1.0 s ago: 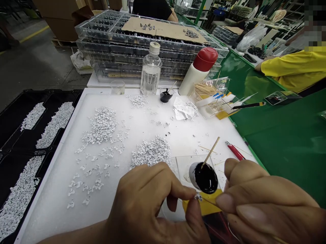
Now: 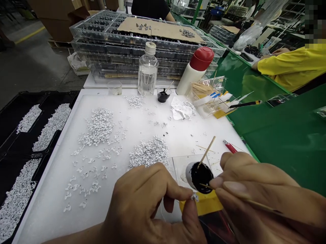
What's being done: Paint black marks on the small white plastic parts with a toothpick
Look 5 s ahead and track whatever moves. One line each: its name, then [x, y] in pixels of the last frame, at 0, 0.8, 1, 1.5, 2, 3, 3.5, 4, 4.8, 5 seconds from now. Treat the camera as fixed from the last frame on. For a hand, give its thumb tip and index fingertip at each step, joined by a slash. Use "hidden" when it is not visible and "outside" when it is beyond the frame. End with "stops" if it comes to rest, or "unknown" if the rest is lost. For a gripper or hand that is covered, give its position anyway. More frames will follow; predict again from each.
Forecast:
thin wooden toothpick: [207, 186] [207, 186] [206, 185] [208, 186] [207, 204] [209, 205] [210, 188] [208, 185] [207, 203] [207, 203]
right hand: [207, 196]/[223, 188] [205, 204]/[224, 190] [208, 228]/[230, 199] [209, 201]/[224, 192] unknown

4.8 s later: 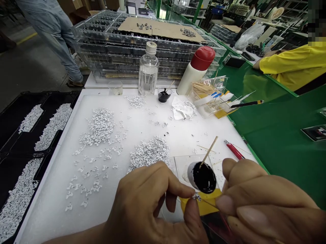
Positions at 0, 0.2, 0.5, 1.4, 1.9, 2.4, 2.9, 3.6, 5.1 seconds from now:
thin wooden toothpick: [209, 203] [209, 204] [209, 203] [211, 184] [210, 183] [210, 184] [215, 188] [211, 204] [210, 202]
left hand: [179, 189]/[183, 197] [180, 194]/[184, 203] [180, 191]/[184, 199] [179, 189]/[185, 199] [179, 189]/[185, 201] [200, 185]/[189, 193] [180, 191]/[186, 200] [181, 187]/[185, 194] [179, 192]/[183, 198]

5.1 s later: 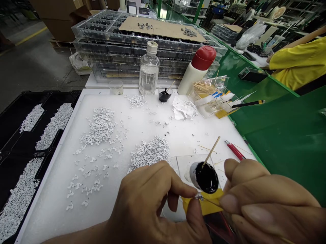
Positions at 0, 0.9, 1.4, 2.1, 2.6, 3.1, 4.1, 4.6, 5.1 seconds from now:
thin wooden toothpick: [212, 203] [211, 203] [212, 203] [212, 203] [214, 185] [214, 185] [212, 204] [212, 203] [215, 186]
left hand: [180, 192]/[184, 198] [183, 192]/[185, 198] [183, 197]/[188, 203] [183, 191]/[188, 198] [216, 188]/[198, 184] [182, 191]/[188, 198] [184, 196]/[188, 201] [184, 196]/[189, 200] [213, 188]/[197, 185]

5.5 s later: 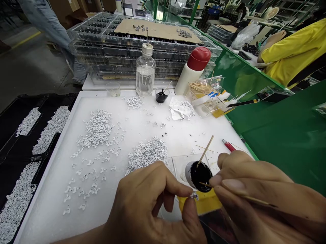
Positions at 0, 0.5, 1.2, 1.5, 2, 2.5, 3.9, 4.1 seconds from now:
thin wooden toothpick: [206, 184] [206, 184] [215, 194] [208, 203] [206, 204] [207, 203] [207, 184] [207, 184]
left hand: [177, 190]/[182, 197] [200, 190]/[188, 190] [176, 192]/[183, 196] [179, 192]/[184, 200] [178, 191]/[182, 200] [181, 191]/[184, 200] [176, 194]/[181, 201] [176, 193]/[181, 200]
right hand: [210, 188]/[224, 189] [207, 185]/[218, 190] [207, 211]/[228, 209] [205, 239]/[232, 226] [209, 231]/[239, 221] [201, 236]/[233, 231] [217, 183]/[227, 188] [208, 189]/[220, 193]

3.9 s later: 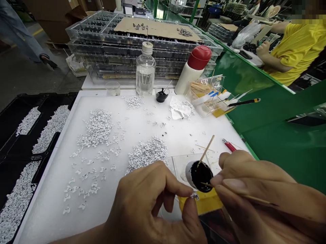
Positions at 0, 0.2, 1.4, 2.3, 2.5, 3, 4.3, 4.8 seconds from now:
thin wooden toothpick: [208, 184] [207, 184] [207, 203] [215, 196] [212, 183] [209, 182] [209, 204] [209, 204]
left hand: [176, 194]/[181, 200] [176, 193]/[182, 199] [177, 194]/[181, 204] [179, 198]/[184, 203] [179, 195]/[185, 200] [179, 193]/[184, 196] [181, 192]/[185, 200] [182, 191]/[185, 198]
right hand: [218, 183]/[228, 188] [209, 189]/[221, 193] [208, 236]/[233, 222] [206, 232]/[230, 221] [207, 200]/[226, 201] [212, 184]/[224, 185] unknown

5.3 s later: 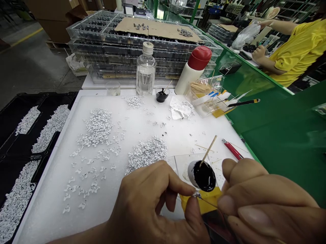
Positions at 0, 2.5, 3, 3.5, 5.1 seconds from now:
left hand: [182, 194]/[186, 202] [183, 192]/[187, 200] [215, 191]/[191, 185] [184, 190]/[187, 197] [169, 192]/[183, 202]

